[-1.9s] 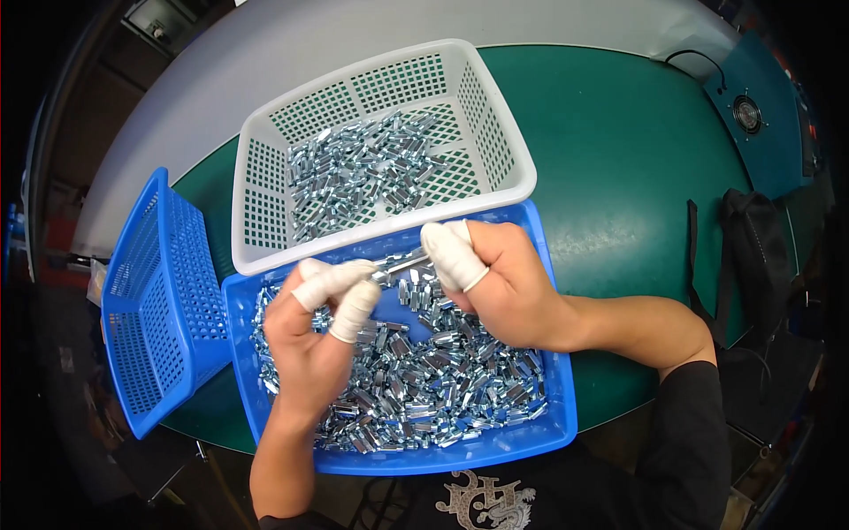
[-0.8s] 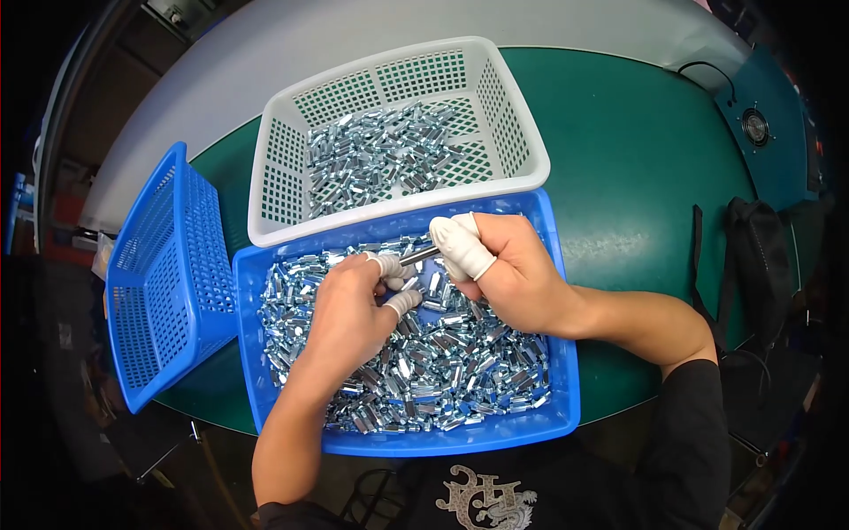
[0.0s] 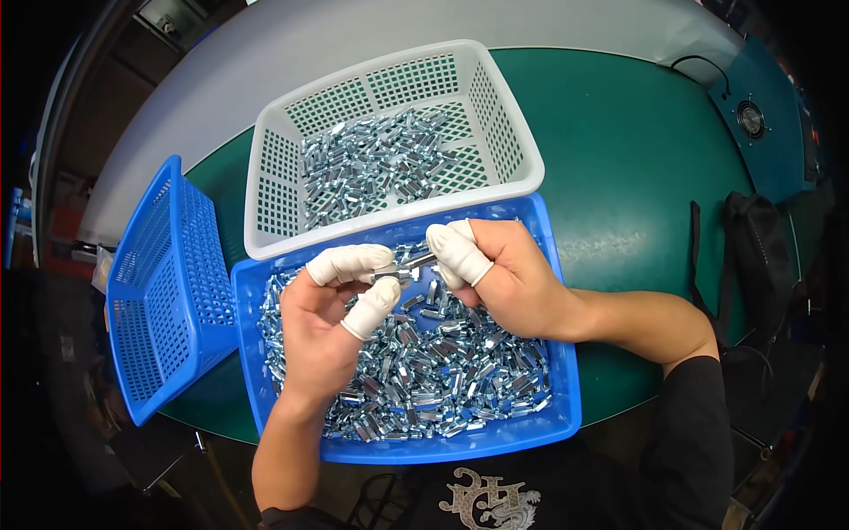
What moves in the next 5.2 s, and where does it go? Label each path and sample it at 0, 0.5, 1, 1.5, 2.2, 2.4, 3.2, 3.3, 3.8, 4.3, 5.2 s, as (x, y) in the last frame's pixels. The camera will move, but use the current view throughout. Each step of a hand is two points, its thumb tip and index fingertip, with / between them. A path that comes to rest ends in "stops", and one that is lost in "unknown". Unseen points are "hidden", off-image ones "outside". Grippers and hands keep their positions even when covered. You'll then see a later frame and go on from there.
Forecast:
steel thread gauge rod: (422, 261) (424, 266) (427, 260) (429, 265) (426, 270) (435, 235) (428, 252) (427, 254) (426, 253) (417, 271) (415, 279)
small silver hex standoff: (385, 272) (387, 278) (395, 279) (402, 279) (412, 277) (380, 255) hidden hidden hidden hidden hidden
left hand: (391, 292)/(381, 256) (397, 300)/(387, 271) (403, 293)/(392, 272) (415, 294)/(400, 274) (414, 288)/(418, 287) (376, 274)/(370, 248) (422, 315)/(415, 298) (420, 308)/(412, 287) (398, 288)/(378, 276) (404, 297)/(389, 276) (408, 301)/(391, 285)
right hand: (434, 239)/(452, 287) (441, 246)/(460, 287) (435, 239)/(455, 285) (438, 238)/(460, 291) (428, 251)/(454, 296) (444, 217)/(464, 272) unknown

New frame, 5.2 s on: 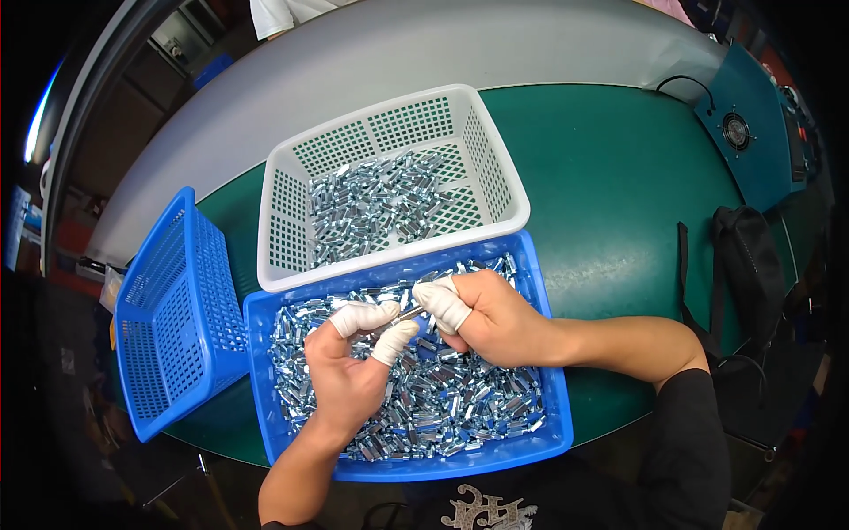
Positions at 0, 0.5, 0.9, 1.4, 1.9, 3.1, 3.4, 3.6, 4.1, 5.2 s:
steel thread gauge rod: (414, 311) (416, 312) (416, 312) (424, 289) (420, 295) (417, 297) (417, 300) (419, 304) (417, 310) (423, 281)
small silver hex standoff: hidden hidden hidden hidden hidden (384, 310) (388, 317) (400, 314) (403, 319) hidden
left hand: (408, 331)/(393, 317) (425, 326)/(414, 306) (397, 312)/(403, 323) (342, 277)/(329, 259) (427, 349)/(414, 337) (392, 326)/(385, 300) (394, 328)/(387, 309) (407, 329)/(401, 313) (398, 315)/(402, 314) (433, 358)/(427, 344)
right hand: (421, 292)/(450, 337) (419, 293)/(427, 336) (421, 286)/(450, 331) (440, 263)/(463, 310) (435, 274)/(458, 316) (431, 275)/(457, 320) (428, 279)/(459, 327) (425, 285)/(454, 333) (423, 289)/(451, 330) (439, 259)/(458, 306)

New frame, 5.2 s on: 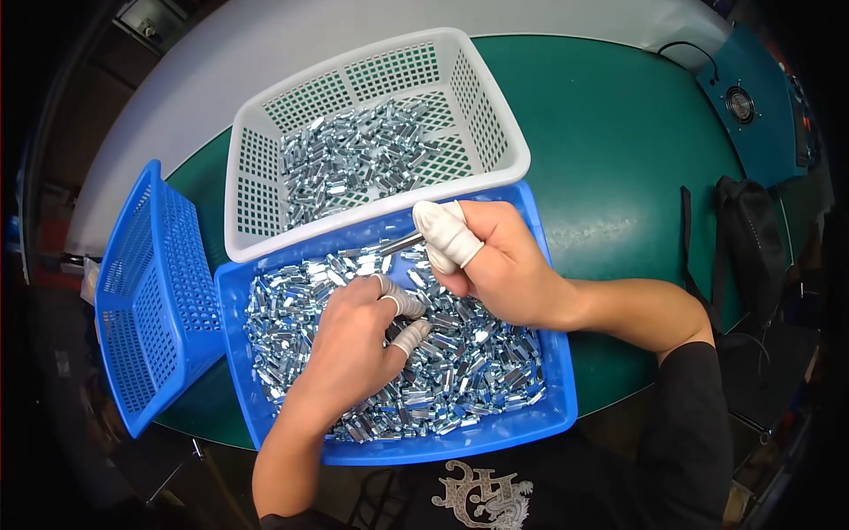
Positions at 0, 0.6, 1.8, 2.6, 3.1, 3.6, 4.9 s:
steel thread gauge rod: (406, 242) (400, 247) (399, 288) (403, 257) (406, 247) (400, 258) (398, 262)
left hand: (421, 328)/(414, 313) (398, 321)/(392, 308) (399, 309)/(389, 296) (371, 282)/(368, 273) (386, 296)/(370, 272) (406, 304)/(388, 284) (374, 288)/(370, 263)
right hand: (423, 216)/(448, 271) (417, 217)/(444, 275) (400, 273)/(418, 309) (414, 226)/(443, 282) (424, 223)/(442, 274) (416, 230)/(445, 284) (410, 234)/(446, 290)

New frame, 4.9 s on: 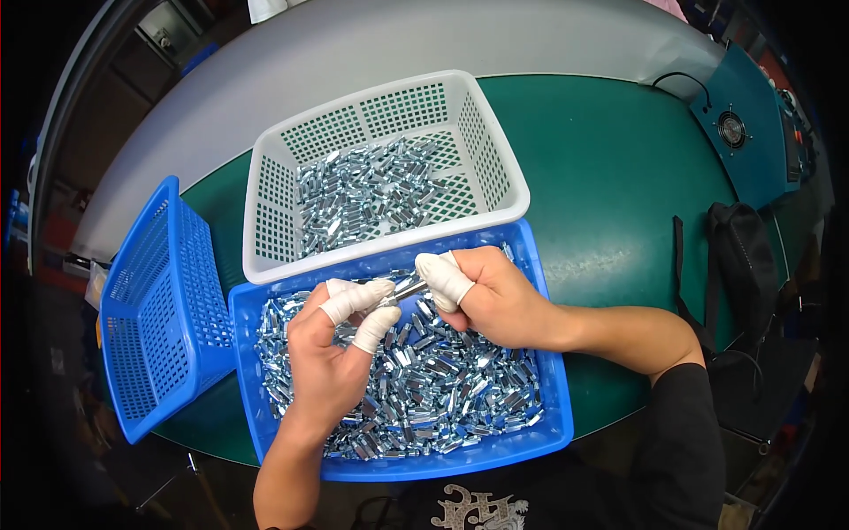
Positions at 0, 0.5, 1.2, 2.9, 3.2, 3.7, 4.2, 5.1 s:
steel thread gauge rod: (411, 290) (412, 313) (414, 300) (415, 288) (416, 285) (413, 301) (414, 302) (418, 261)
small silver hex standoff: (383, 302) (397, 322) (398, 308) hidden hidden hidden hidden hidden
left hand: (387, 314)/(385, 291) (417, 333)/(404, 314) (401, 318)/(394, 304) (391, 320)/(379, 293) (402, 323)/(392, 299) (391, 323)/(382, 307) (395, 331)/(387, 312) (339, 299)/(332, 278)
right hand: (422, 265)/(454, 317) (414, 295)/(441, 340) (417, 278)/(444, 322) (430, 260)/(456, 313) (429, 272)/(453, 315) (421, 276)/(455, 325) (419, 282)/(446, 332) (431, 248)/(450, 295)

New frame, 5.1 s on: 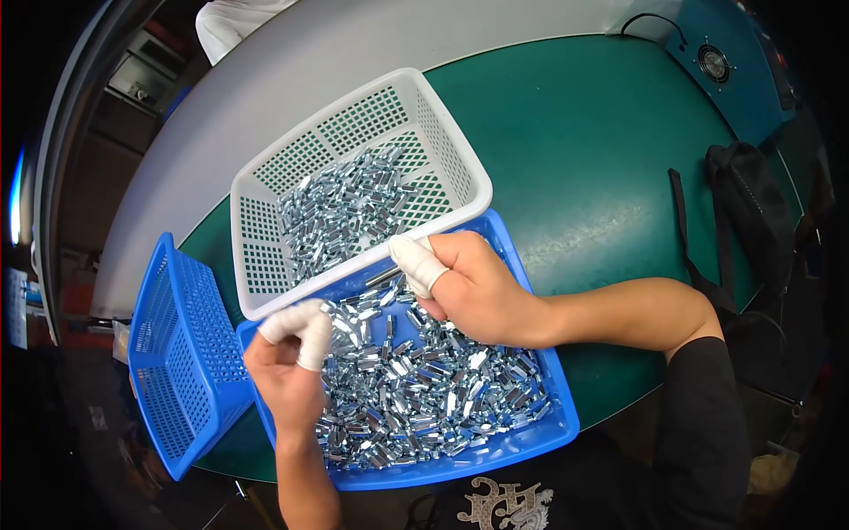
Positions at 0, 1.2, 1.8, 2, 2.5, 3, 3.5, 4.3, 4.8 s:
steel thread gauge rod: (386, 276) (381, 308) (377, 307) (378, 307) (385, 306) (386, 314) (387, 322) (379, 330) (387, 324)
small silver hex standoff: hidden hidden hidden hidden (370, 326) (365, 333) (367, 342) (353, 345) (366, 337)
left hand: (322, 323)/(314, 304) (404, 349)/(388, 327) (390, 358)/(376, 341) (399, 356)/(385, 337) (385, 337)/(371, 317) (386, 339)/(378, 310) (392, 349)/(383, 320) (376, 352)/(368, 326) (375, 349)/(362, 308)
right hand: (395, 261)/(425, 302) (390, 282)/(425, 323) (382, 288)/(414, 324) (384, 282)/(423, 322) (390, 288)/(422, 319) (390, 288)/(427, 328) (395, 298)/(434, 337) (393, 315)/(421, 349) (393, 306)/(426, 341)

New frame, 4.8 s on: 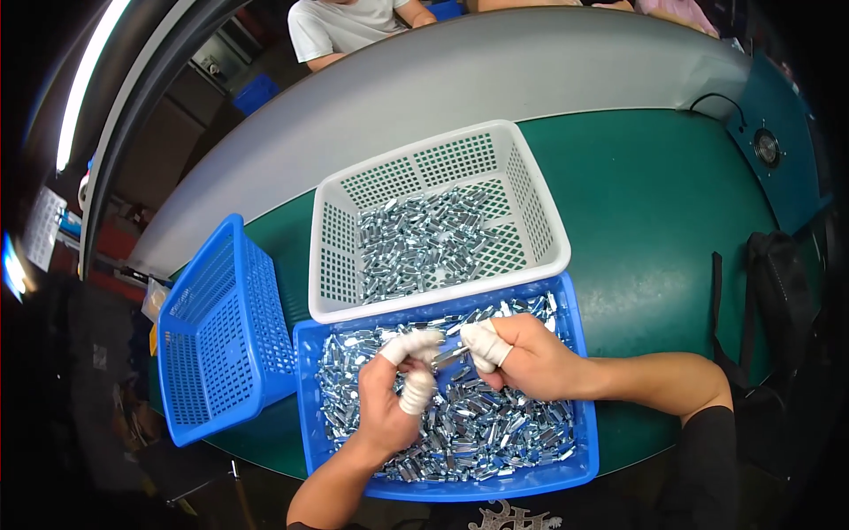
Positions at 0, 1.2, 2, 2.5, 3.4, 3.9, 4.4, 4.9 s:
steel thread gauge rod: (456, 354) (472, 327) (470, 334) hidden hidden (472, 330) (460, 349) (461, 343)
small silver hex standoff: hidden hidden hidden hidden hidden (413, 341) (435, 358) (434, 354)
left hand: (444, 374)/(433, 335) (448, 361)/(442, 346) (466, 387)/(459, 371) (466, 388)/(461, 375) (461, 387)/(466, 363) (425, 351)/(402, 336) (446, 367)/(440, 347) (447, 363)/(436, 343)
right hand: (467, 339)/(487, 374) (489, 303)/(504, 348) (485, 308)/(503, 353) unknown

